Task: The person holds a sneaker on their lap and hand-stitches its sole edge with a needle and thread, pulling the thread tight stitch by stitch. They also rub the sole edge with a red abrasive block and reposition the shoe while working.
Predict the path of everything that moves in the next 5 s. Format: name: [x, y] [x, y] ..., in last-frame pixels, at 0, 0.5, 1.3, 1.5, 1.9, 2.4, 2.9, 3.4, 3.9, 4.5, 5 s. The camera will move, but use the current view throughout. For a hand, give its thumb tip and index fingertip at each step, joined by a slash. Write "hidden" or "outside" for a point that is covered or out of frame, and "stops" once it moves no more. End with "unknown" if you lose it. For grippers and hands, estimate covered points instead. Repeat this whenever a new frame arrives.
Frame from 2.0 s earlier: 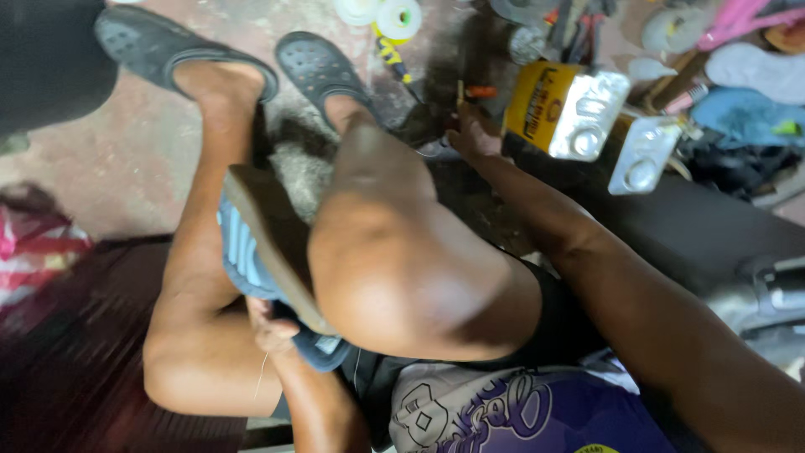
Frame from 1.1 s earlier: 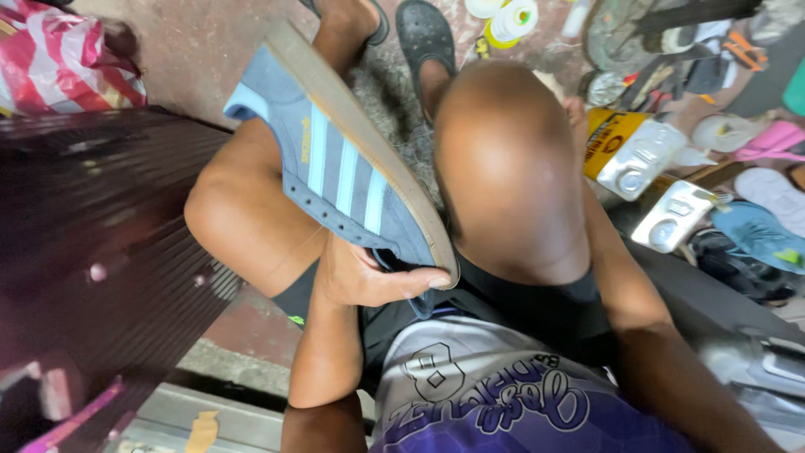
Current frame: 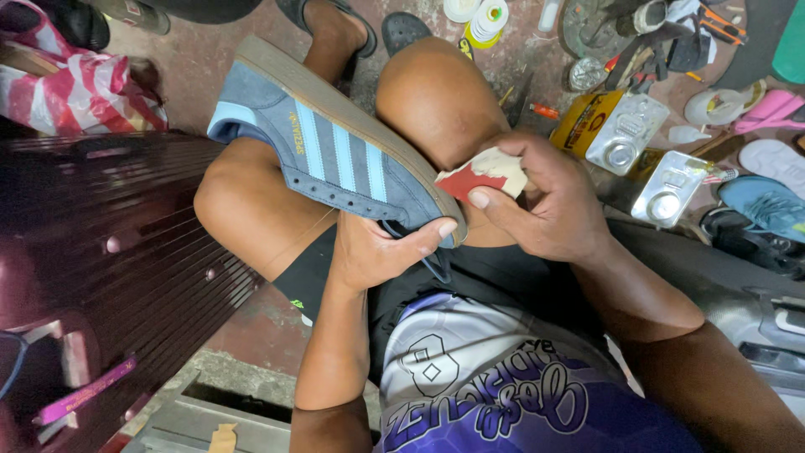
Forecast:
blue sneaker with light blue stripes: [333, 148] [335, 143] [338, 156] [337, 153] [341, 149] [338, 142] [342, 136] [338, 140] [335, 155] [335, 154] [324, 164]
red and cream abrasive piece: [482, 177] [454, 178] [463, 164] [469, 176] [458, 184] [451, 198] [432, 206] [448, 167] [478, 158] [465, 184] [547, 82]
left hand: [448, 228]/[436, 206] [448, 223]/[434, 182] [444, 217]/[438, 187] [443, 213]/[433, 186] [441, 216]/[437, 191] [438, 214]/[432, 202] [434, 217]/[432, 206] [437, 212]/[432, 178] [445, 213]/[437, 190] [441, 210]/[437, 195] [411, 198]/[401, 185]
right hand: [480, 199]/[490, 160] [448, 181]/[466, 151] [459, 179]/[479, 165] [461, 189]/[482, 169] [448, 191]/[470, 162] [455, 191]/[463, 176] [454, 205]/[453, 183] [446, 181]/[473, 156] [462, 172]/[492, 160] [455, 190]/[486, 181] [539, 97]/[556, 78]

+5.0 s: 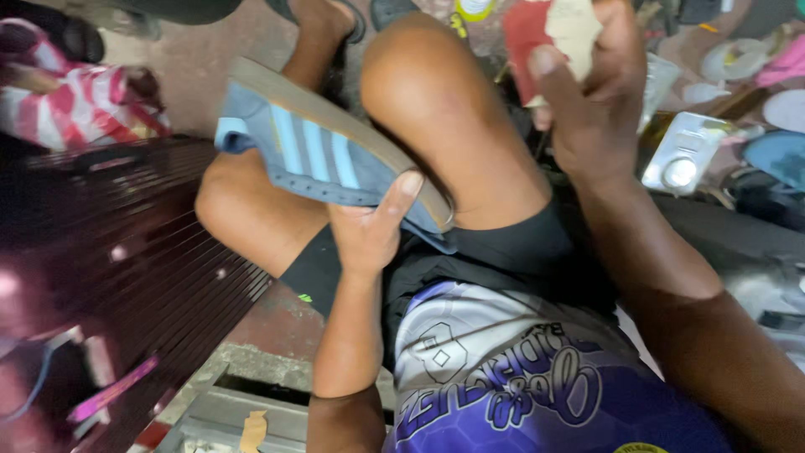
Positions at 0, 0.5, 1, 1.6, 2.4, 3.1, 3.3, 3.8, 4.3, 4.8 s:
blue sneaker with light blue stripes: [324, 151] [337, 171] [327, 182] [290, 205] [273, 154] [309, 151] [311, 138] [309, 144] [315, 146] [282, 167]
red and cream abrasive piece: [551, 44] [538, 26] hidden hidden hidden hidden hidden hidden hidden [483, 40]
thin beige thread: hidden [281, 236] hidden hidden hidden hidden hidden hidden [435, 191] [358, 199]
left hand: [415, 180]/[405, 167] [365, 183]/[352, 147] [336, 196]/[339, 151] [306, 201]/[311, 171] [280, 133]/[293, 117] [325, 131]/[316, 106] [330, 127]/[313, 94] [330, 166]/[320, 111] [357, 177]/[330, 116] [303, 228]/[289, 177]
right hand: [543, 61]/[560, 38] [509, 47]/[510, 36] [502, 62]/[495, 63] [352, 67]/outside [314, 46]/[343, 26] [297, 30]/outside [304, 25]/outside [383, 213]/[343, 113] [474, 195]/[479, 193] [558, 5]/outside

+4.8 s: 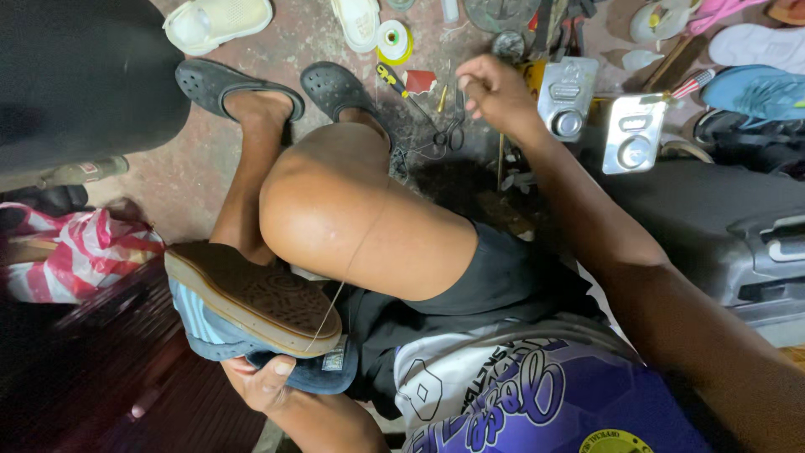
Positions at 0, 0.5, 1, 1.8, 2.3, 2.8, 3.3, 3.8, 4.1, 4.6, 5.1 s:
blue sneaker with light blue stripes: [252, 312] [265, 299] [259, 271] [291, 302] [289, 304] [287, 306] [295, 306] [299, 308] [298, 309] [292, 314] [290, 312]
brass-handled stitching awl: [443, 97] [427, 84] [419, 83] [477, 306] [429, 311] [419, 311] [413, 302] stops
thin beige thread: [333, 299] [338, 307] [380, 223] [414, 289] [406, 266] [409, 274] [419, 257] [422, 251] [422, 249] [425, 250] hidden
left hand: [284, 361]/[261, 315] [288, 344]/[270, 315] [320, 303]/[290, 268] [389, 332]/[371, 307] [384, 331]/[369, 309] [384, 328]/[368, 308] [397, 310]/[385, 295] [403, 307]/[391, 295] [405, 306]/[387, 294] [403, 300]/[390, 292] [401, 299]/[389, 290]
right hand: [455, 77]/[450, 69] [406, 69]/[425, 75] [403, 70]/[399, 71] [455, 302]/[439, 292] [434, 316]/[403, 307] [435, 315]/[400, 312] [455, 307]/[413, 296] [450, 299]/[421, 287] [459, 297]/[422, 287] [444, 293]/[424, 287] [429, 296]/[428, 291]

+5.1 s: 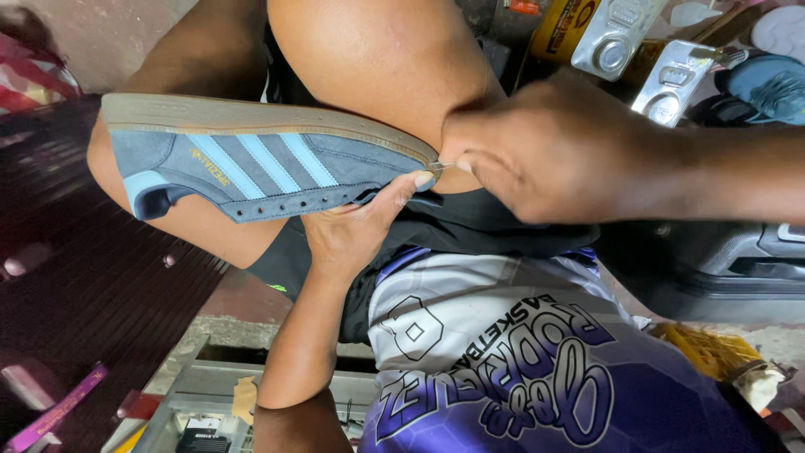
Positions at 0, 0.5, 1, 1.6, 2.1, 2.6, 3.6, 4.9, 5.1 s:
blue sneaker with light blue stripes: [267, 157] [263, 157] [269, 155] [267, 153] [273, 149] [270, 158] [313, 105] [282, 134] [282, 134]
brass-handled stitching awl: [448, 165] [449, 163] [449, 162] [450, 162] [448, 158] [441, 147] hidden [523, 153] [523, 153]
thin beige thread: hidden hidden hidden hidden hidden hidden hidden [309, 203] [290, 220]
left hand: [417, 176]/[406, 160] [416, 175]/[406, 160] [423, 176]/[409, 159] [419, 171]/[405, 158] [417, 170]/[409, 156] [417, 161]/[408, 152] [438, 148]/[395, 171] [265, 226]/[244, 237] [221, 251]/[222, 255]
right hand: [469, 168]/[467, 163] [472, 170]/[462, 167] [493, 176]/[462, 159] [466, 167]/[463, 157] [469, 161]/[468, 157] [458, 152]/[459, 146] [461, 156]/[463, 148] outside outside

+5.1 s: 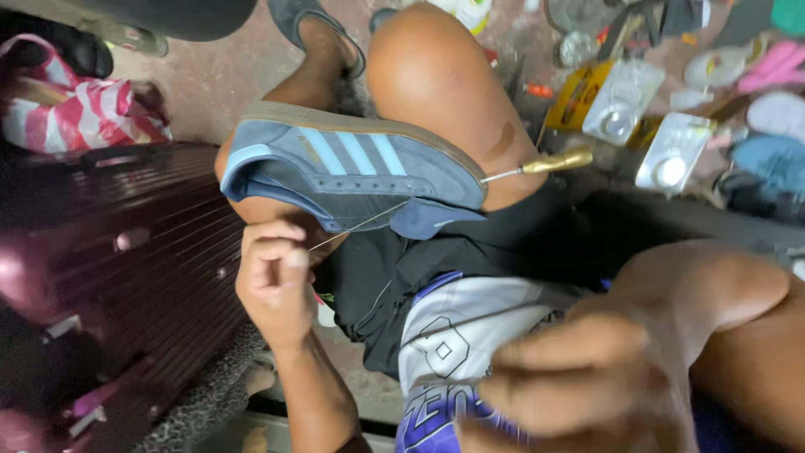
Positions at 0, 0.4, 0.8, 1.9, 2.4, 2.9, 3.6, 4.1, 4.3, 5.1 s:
blue sneaker with light blue stripes: [355, 166] [350, 159] [362, 168] [367, 193] [365, 188] [370, 185] [372, 185] [385, 174] stops
brass-handled stitching awl: [548, 165] [512, 185] [513, 188] [496, 194] [499, 195] [524, 189] [560, 180] [543, 210] [562, 226] hidden
thin beige thread: [352, 230] [386, 292] [429, 254] [511, 182] [510, 178] [511, 179] [517, 192] [512, 175] [520, 183] [510, 232]
left hand: [297, 248]/[295, 254] [358, 194]/[358, 190] [390, 204]/[392, 218] [404, 226]/[406, 236] [406, 232]/[404, 230] [410, 231]/[409, 224] [375, 223]/[368, 228] [519, 213]/[518, 199] [492, 209]/[495, 185] [535, 253]/[505, 138]
right hand: [521, 430]/[502, 425] [526, 207]/[516, 175] [530, 206]/[520, 190] [532, 213]/[505, 189] [537, 213]/[509, 191] [516, 211]/[516, 197] [563, 197]/[612, 173] [536, 241]/[566, 209] [547, 279]/[533, 206] [574, 119]/[575, 114]

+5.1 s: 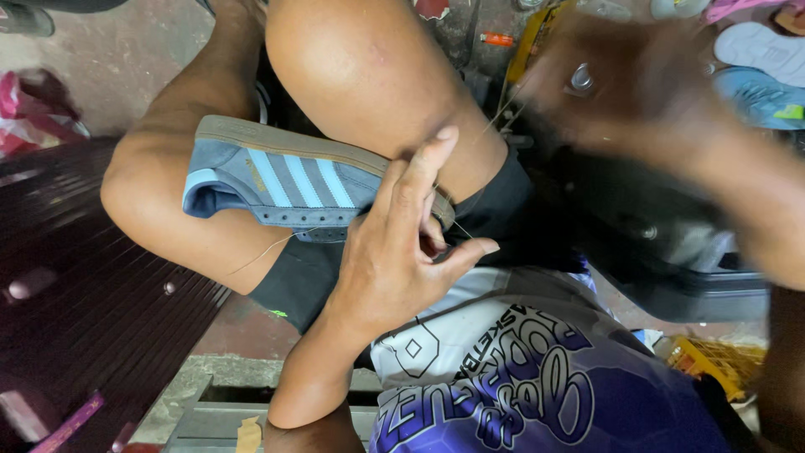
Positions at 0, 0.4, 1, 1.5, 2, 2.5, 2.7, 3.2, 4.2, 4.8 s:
brass-handled stitching awl: hidden hidden [509, 210] [474, 218] [476, 216] [474, 212] [472, 215] [489, 224] [511, 181] [476, 192]
thin beige thread: [463, 229] [450, 218] [463, 214] [305, 252] [272, 245] [452, 210] [454, 210] [459, 225] [343, 297] [231, 238]
left hand: [491, 252]/[442, 127] [494, 244]/[436, 124] [305, 266]/[273, 243] [285, 269]/[244, 267] [216, 256]/[207, 308] [295, 246]/[288, 231] [356, 230]/[345, 239] [350, 228]/[348, 217] [358, 236]/[358, 222] [356, 245]/[356, 210]
right hand: [525, 87]/[527, 81] [633, 65]/[632, 15] [485, 231]/[475, 172] [423, 239]/[436, 192] [424, 232]/[437, 191] [425, 232]/[432, 188] [424, 236]/[431, 192] [481, 272]/[459, 172] [488, 210]/[491, 228] [428, 199]/[445, 209]

